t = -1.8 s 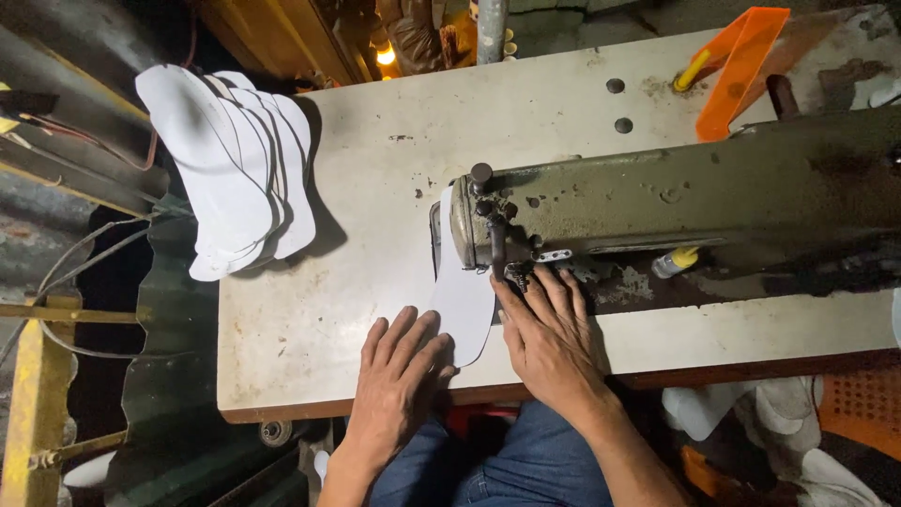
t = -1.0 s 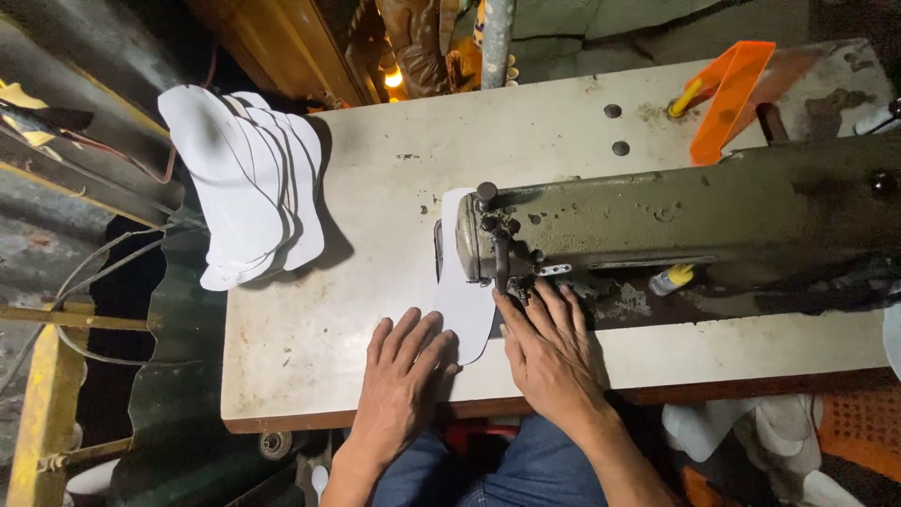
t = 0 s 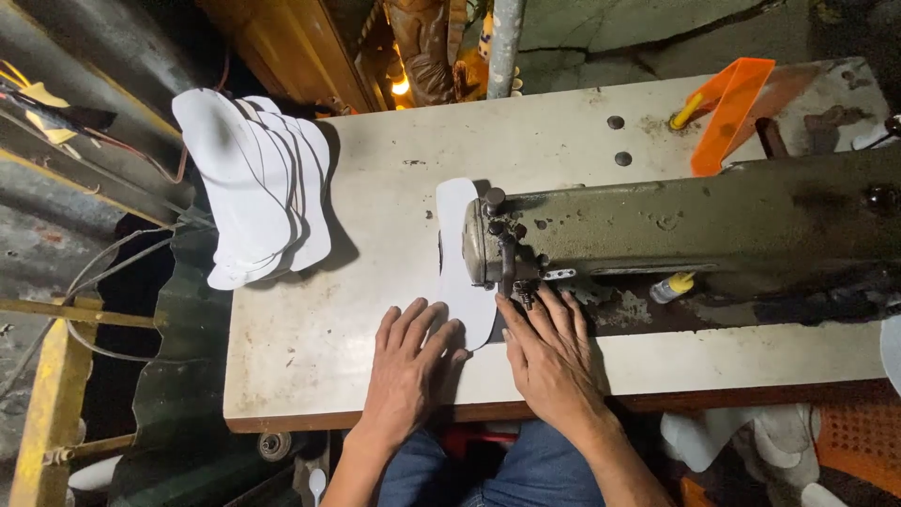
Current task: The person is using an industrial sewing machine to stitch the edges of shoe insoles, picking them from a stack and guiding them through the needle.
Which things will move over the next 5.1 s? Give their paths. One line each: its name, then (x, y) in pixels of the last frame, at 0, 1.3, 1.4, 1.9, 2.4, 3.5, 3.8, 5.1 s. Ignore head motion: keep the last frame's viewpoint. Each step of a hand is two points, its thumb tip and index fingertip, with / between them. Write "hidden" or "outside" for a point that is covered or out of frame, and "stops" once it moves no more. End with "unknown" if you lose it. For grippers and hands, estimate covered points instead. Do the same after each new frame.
white shoe insole: (462, 265) (456, 248) (457, 247) (449, 245) (448, 239) (419, 254) (410, 272) (447, 334)
left hand: (463, 351)/(456, 321) (471, 336)/(464, 274) (471, 334)/(465, 276) (478, 325)/(462, 271) (478, 320)/(468, 262) (470, 306)/(448, 260) (442, 314)/(431, 276) (451, 394)/(448, 363)

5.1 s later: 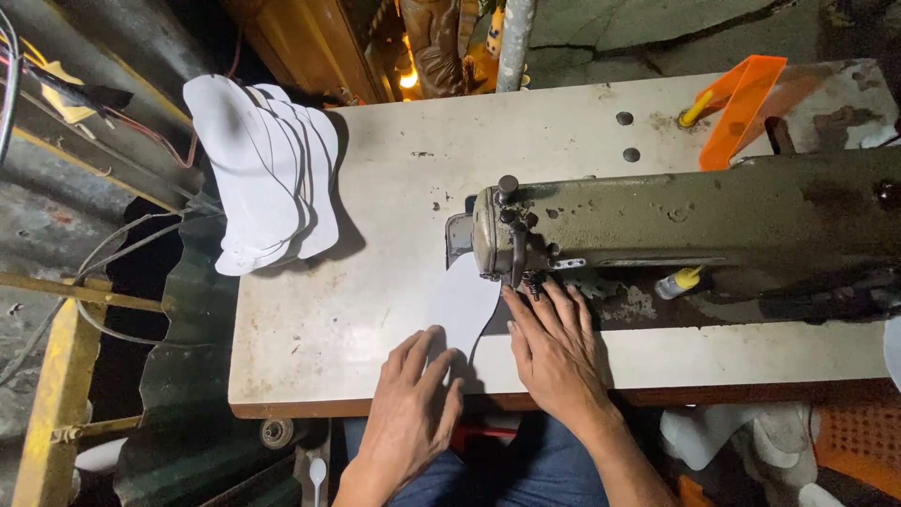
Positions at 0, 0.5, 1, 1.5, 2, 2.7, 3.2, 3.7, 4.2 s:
white shoe insole: (455, 324) (472, 339) (473, 333) (471, 324) (474, 315) (475, 304) (474, 296) (473, 288) (469, 278)
left hand: (458, 382)/(455, 353) (499, 435)/(480, 380) (496, 429)/(470, 365) (495, 421)/(468, 350) (506, 408)/(472, 343) (519, 394)/(481, 333) (517, 382)/(479, 326) (514, 374)/(480, 318) (512, 366)/(477, 308)

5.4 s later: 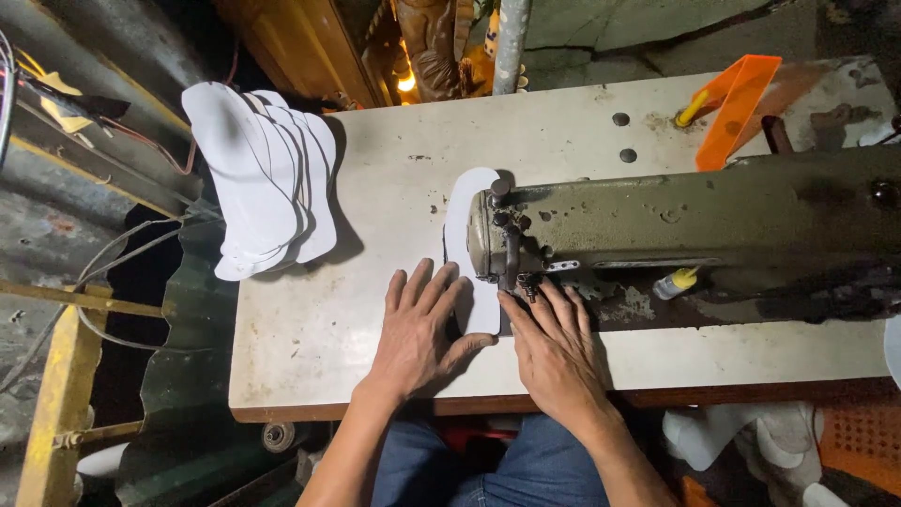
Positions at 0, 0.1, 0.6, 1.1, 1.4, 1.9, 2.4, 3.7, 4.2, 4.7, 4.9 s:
white shoe insole: (466, 256) (467, 253) (466, 245) (464, 236) (463, 232) (461, 225) (451, 226) (413, 291) (430, 326) (468, 345) (481, 348)
left hand: (489, 340)/(463, 278) (489, 340)/(465, 277) (484, 328)/(467, 267) (484, 318)/(471, 260) (485, 312)/(468, 258) (489, 307)/(467, 248) (476, 302)/(467, 252) (458, 317)/(449, 295) (479, 351)/(468, 313) (498, 397)/(483, 353) (520, 432)/(501, 377)

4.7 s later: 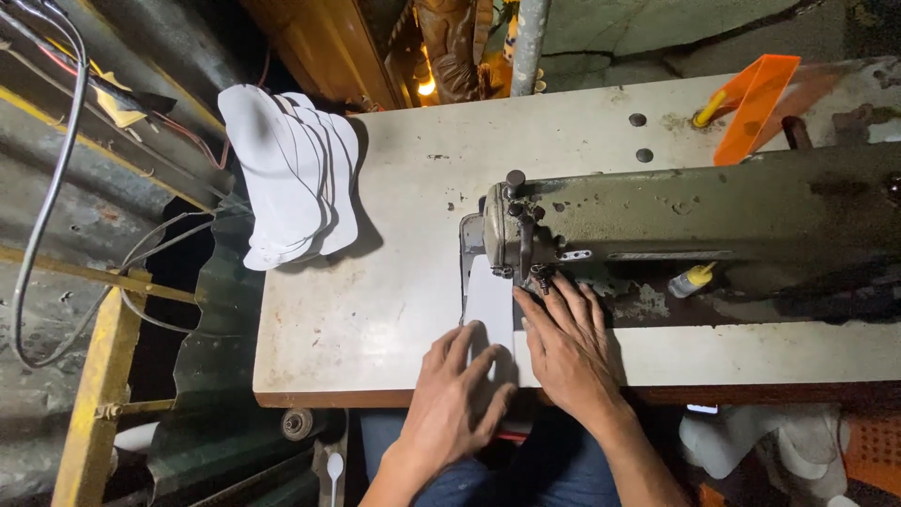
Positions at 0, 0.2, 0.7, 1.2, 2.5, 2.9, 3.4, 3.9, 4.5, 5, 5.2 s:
white shoe insole: (483, 335) (495, 339) (497, 334) (497, 328) (494, 302) (493, 296) (492, 288) (491, 280) (489, 271) (488, 261) (486, 257)
left hand: (511, 386)/(497, 344) (532, 421)/(514, 367) (513, 428)/(498, 374) (503, 418)/(489, 374) (493, 389)/(478, 348) (490, 381)/(476, 343) (487, 372)/(477, 339) (482, 360)/(475, 328) (484, 352)/(474, 317) (489, 343)/(480, 312) (490, 341)/(484, 310)

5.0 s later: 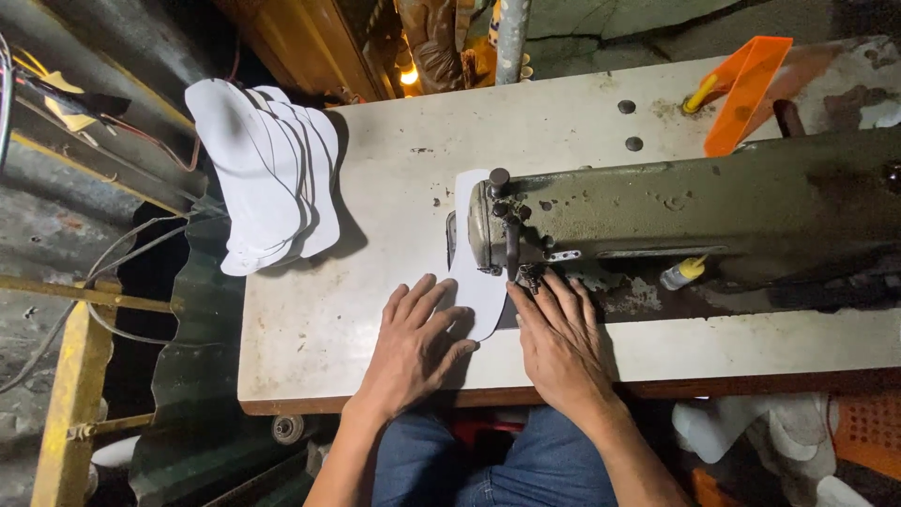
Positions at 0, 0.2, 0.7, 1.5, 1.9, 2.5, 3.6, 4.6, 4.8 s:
white shoe insole: (474, 259) (472, 255) (467, 246) (463, 236) (462, 233) (457, 232) (434, 234) (420, 269) (420, 287)
left hand: (478, 343)/(467, 312) (478, 341)/(471, 309) (485, 343)/(468, 277) (481, 329)/(461, 262) (485, 323)/(462, 259) (489, 314)/(459, 247) (488, 302)/(457, 254) (469, 323)/(437, 283) (471, 336)/(445, 300)

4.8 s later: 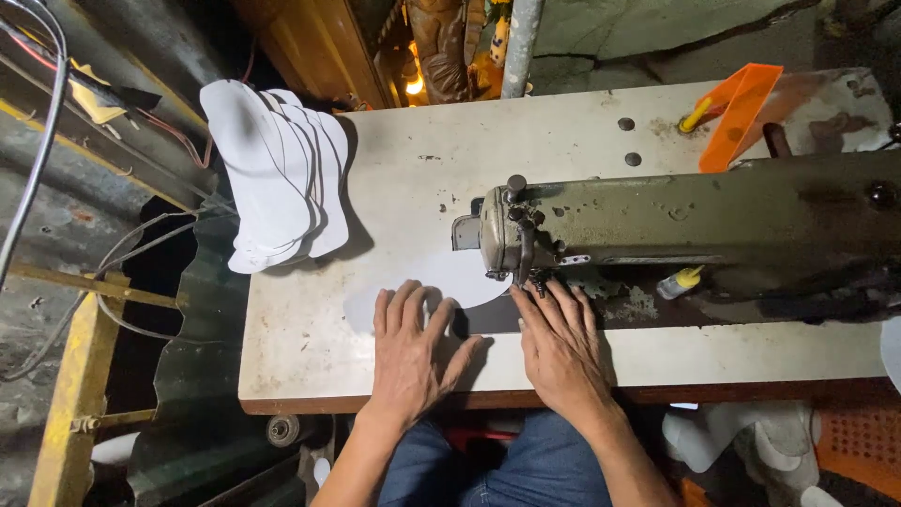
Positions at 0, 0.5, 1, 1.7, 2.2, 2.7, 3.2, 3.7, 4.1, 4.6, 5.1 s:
white shoe insole: (428, 289) (454, 322) (482, 341) (486, 330) (490, 320) (489, 312) (488, 305) (489, 296) (487, 288) (486, 282) (484, 273)
left hand: (477, 337)/(452, 302) (484, 371)/(468, 337) (512, 437)/(490, 387) (519, 424)/(484, 358) (529, 410)/(489, 354) (529, 399)/(489, 345) (525, 391)/(485, 336) (520, 383)/(481, 325) (515, 376)/(477, 321) (506, 365)/(476, 318) (500, 353)/(482, 313)

